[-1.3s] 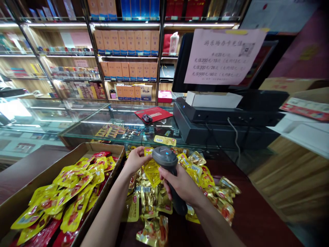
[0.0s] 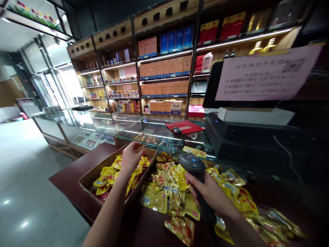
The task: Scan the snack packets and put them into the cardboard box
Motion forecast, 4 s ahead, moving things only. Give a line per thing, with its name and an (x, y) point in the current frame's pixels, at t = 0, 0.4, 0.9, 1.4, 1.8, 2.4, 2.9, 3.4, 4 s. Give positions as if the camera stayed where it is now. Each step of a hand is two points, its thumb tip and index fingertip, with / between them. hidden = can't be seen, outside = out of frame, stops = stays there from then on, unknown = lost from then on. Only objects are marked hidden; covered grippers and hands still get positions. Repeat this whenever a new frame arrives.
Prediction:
dark gray barcode scanner: (196, 178) (201, 174) (203, 172) (200, 174) (196, 175) (196, 175) (196, 175) (196, 179) (205, 177)
yellow snack packet: (179, 176) (179, 176) (184, 181) (183, 177) (179, 167) (178, 167) (177, 166) (147, 154) (117, 171)
left hand: (144, 149)/(142, 146) (175, 163)/(174, 160) (183, 172)/(180, 164) (183, 175)/(177, 168) (181, 164)/(178, 160) (180, 165)/(180, 159) (180, 164)/(179, 159) (149, 155)/(148, 149) (150, 155)/(150, 150)
right hand: (184, 172)/(189, 183) (190, 169)/(194, 179) (193, 167)/(196, 175) (190, 168)/(193, 174) (186, 170)/(191, 178) (185, 170)/(191, 179) (186, 171)/(191, 178) (184, 173)/(189, 180) (193, 170)/(196, 180)

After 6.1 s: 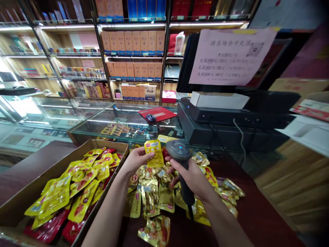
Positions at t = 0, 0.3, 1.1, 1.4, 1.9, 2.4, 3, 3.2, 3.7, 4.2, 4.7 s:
dark gray barcode scanner: (181, 166) (168, 174) (169, 174) (169, 173) (169, 183) (185, 175) (196, 163) (194, 162) (187, 164) (183, 165) (170, 171)
yellow snack packet: (154, 153) (149, 155) (150, 156) (148, 155) (93, 154) hidden hidden hidden hidden hidden hidden
yellow snack packet: hidden hidden hidden hidden hidden hidden (172, 153) (169, 155) (161, 165) (154, 156) (150, 159)
left hand: (156, 154)/(157, 152) (154, 157)/(152, 153) (153, 160)/(152, 155) (151, 158)/(150, 153) (102, 157)/(99, 151) (128, 156)/(125, 151) (159, 152)/(161, 150) (154, 162)/(160, 161) (156, 169)/(154, 159) (155, 160)/(154, 155) (157, 159)/(155, 156)
right hand: (170, 159)/(170, 158) (156, 172)/(162, 176) (156, 171)/(162, 175) (157, 171)/(162, 174) (153, 180)/(160, 187) (170, 170)/(171, 179) (183, 156)/(185, 166) (182, 156)/(183, 165) (176, 159)/(178, 168) (171, 160)/(174, 170) (159, 168)/(164, 173)

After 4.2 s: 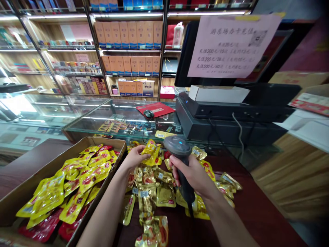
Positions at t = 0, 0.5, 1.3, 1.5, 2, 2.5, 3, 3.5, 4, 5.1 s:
dark gray barcode scanner: (181, 161) (168, 167) (168, 167) (169, 168) (170, 176) (179, 171) (187, 160) (183, 160) (183, 161) (164, 172)
yellow snack packet: (151, 152) (146, 156) (146, 157) (145, 160) (88, 157) hidden hidden hidden hidden hidden
yellow snack packet: hidden hidden hidden hidden hidden (158, 158) (158, 158) (158, 158) (159, 158) (145, 148)
left hand: (152, 156)/(152, 152) (155, 155)/(153, 152) (154, 156)/(153, 153) (154, 156)/(153, 153) (112, 146)/(111, 142) (131, 147)/(129, 141) (154, 156)/(152, 152) (152, 158)/(157, 155) (153, 161)/(159, 154) (147, 149)/(141, 150)
right hand: (169, 157)/(172, 166) (157, 165)/(161, 170) (158, 164)/(162, 172) (158, 164)/(163, 172) (155, 173)/(161, 180) (165, 166)/(168, 173) (175, 154)/(177, 164) (171, 156)/(175, 164) (171, 156)/(174, 164) (153, 170)/(160, 173)

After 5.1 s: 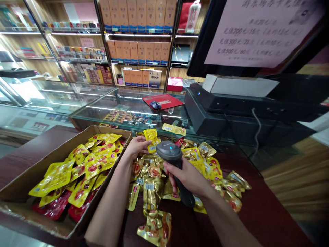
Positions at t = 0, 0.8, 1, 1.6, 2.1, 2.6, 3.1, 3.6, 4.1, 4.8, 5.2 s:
dark gray barcode scanner: (173, 166) (172, 167) (171, 171) (192, 171) (203, 168) (194, 174) (182, 176) (172, 177) (173, 177) (174, 178) (183, 176)
yellow snack packet: (152, 140) (152, 138) (147, 132) hidden hidden hidden hidden hidden hidden hidden hidden
yellow snack packet: hidden hidden hidden hidden hidden hidden (149, 148) (143, 142) (144, 142) (144, 142) (119, 138)
left hand: (154, 141)/(147, 142) (155, 139)/(147, 140) (148, 137)/(143, 139) (134, 139)/(135, 136) (142, 137)/(143, 140) (149, 168)/(146, 167) (150, 161)/(149, 154) (150, 150)/(143, 142) (149, 150)/(143, 143) (149, 149)/(142, 144) (125, 140)/(119, 135)
right hand: (162, 164)/(168, 167) (159, 165)/(165, 167) (158, 167)/(164, 170) (176, 166)/(179, 169) (187, 163)/(187, 168) (177, 173)/(181, 175) (167, 172)/(171, 180) (158, 175)/(163, 184) (159, 174)/(164, 184) (159, 176)/(163, 183) (167, 173)/(171, 179)

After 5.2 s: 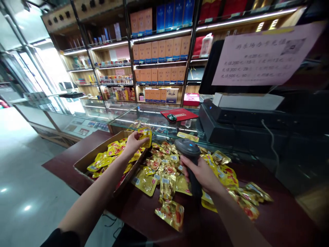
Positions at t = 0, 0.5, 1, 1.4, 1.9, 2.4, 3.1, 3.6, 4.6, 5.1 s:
dark gray barcode scanner: (191, 161) (190, 161) (198, 158) (197, 158) (195, 159) (187, 161) (177, 169) (177, 169) (183, 166) (184, 165)
yellow snack packet: (145, 138) (134, 141) hidden hidden hidden hidden hidden hidden hidden hidden
yellow snack packet: hidden hidden hidden hidden (164, 144) (167, 150) (164, 142) (164, 143) (118, 128) (109, 143)
left hand: (150, 138)/(146, 135) (130, 138)/(127, 133) (157, 150)/(160, 150) (157, 150)/(158, 153) (163, 140)/(158, 142) (168, 145)/(163, 146) (161, 136)/(157, 138) (161, 136)/(157, 138) (117, 123)/(115, 123) (153, 152)/(154, 152)
right hand: (179, 157)/(182, 165) (180, 155)/(183, 164) (188, 152)/(190, 162) (187, 152)/(188, 161) (185, 153)/(186, 162) (178, 156)/(176, 154) (167, 166)/(171, 168) (167, 166)/(173, 169) (172, 162)/(174, 169) (173, 161)/(176, 168)

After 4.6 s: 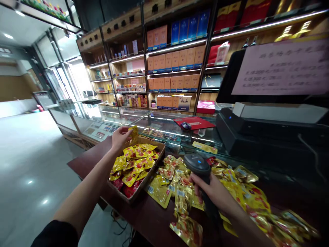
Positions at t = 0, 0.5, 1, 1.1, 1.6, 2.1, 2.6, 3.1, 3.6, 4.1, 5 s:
dark gray barcode scanner: (202, 179) (203, 179) (213, 175) (213, 175) (214, 173) (209, 173) (201, 176) (202, 177) (203, 176) (204, 176) (227, 173)
yellow snack packet: (133, 134) (124, 148) stops
yellow snack packet: hidden hidden hidden hidden (176, 173) (180, 170) (180, 159) (181, 161) (181, 161) (175, 149) hidden
left hand: (134, 130)/(131, 130) (168, 161)/(169, 161) (174, 178)/(174, 181) (176, 180)/(176, 182) (182, 162)/(183, 164) (181, 169)/(179, 159) (183, 159)/(181, 152) (184, 162)/(178, 155) (183, 161)/(181, 157) (178, 148)/(173, 143) (172, 149)/(169, 144)
right hand: (189, 173)/(191, 182) (191, 173)/(193, 181) (201, 169)/(201, 177) (201, 169)/(202, 176) (202, 168)/(203, 173) (199, 168)/(199, 174) (190, 172)/(194, 179) (191, 171)/(195, 180) (192, 171)/(197, 181) (193, 171)/(197, 180) (212, 165)/(213, 174)

